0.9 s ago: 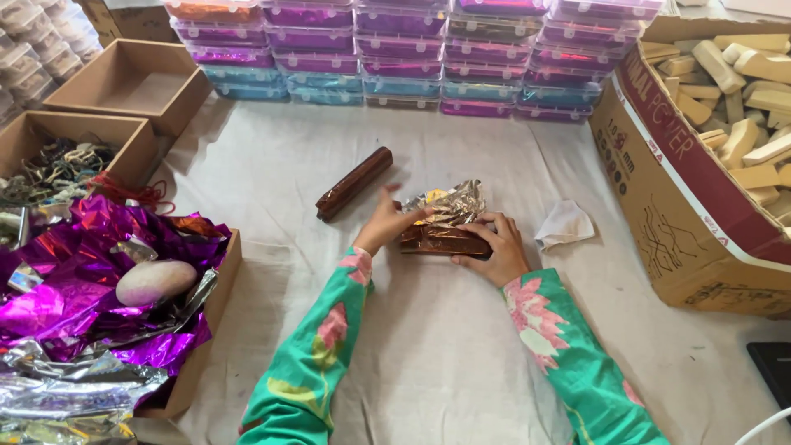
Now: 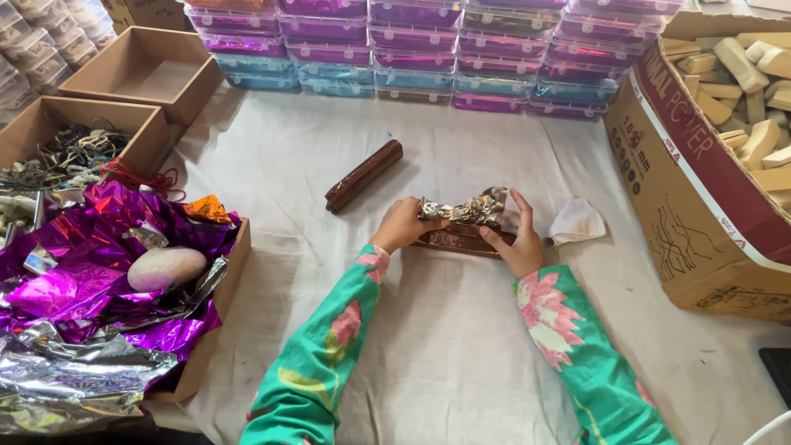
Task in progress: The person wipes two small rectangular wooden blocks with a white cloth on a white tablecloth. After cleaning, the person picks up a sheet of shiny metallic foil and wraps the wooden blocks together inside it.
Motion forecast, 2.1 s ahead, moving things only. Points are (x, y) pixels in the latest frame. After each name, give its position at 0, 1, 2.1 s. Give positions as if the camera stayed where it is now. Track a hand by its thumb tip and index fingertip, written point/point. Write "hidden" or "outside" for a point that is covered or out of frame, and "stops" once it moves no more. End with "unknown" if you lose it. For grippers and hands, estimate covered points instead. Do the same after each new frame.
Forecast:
left hand: (449, 223)/(430, 219) (447, 246)/(450, 222) (464, 234)/(459, 211)
right hand: (482, 231)/(513, 191) (479, 238)/(488, 226) (479, 233)/(483, 222)

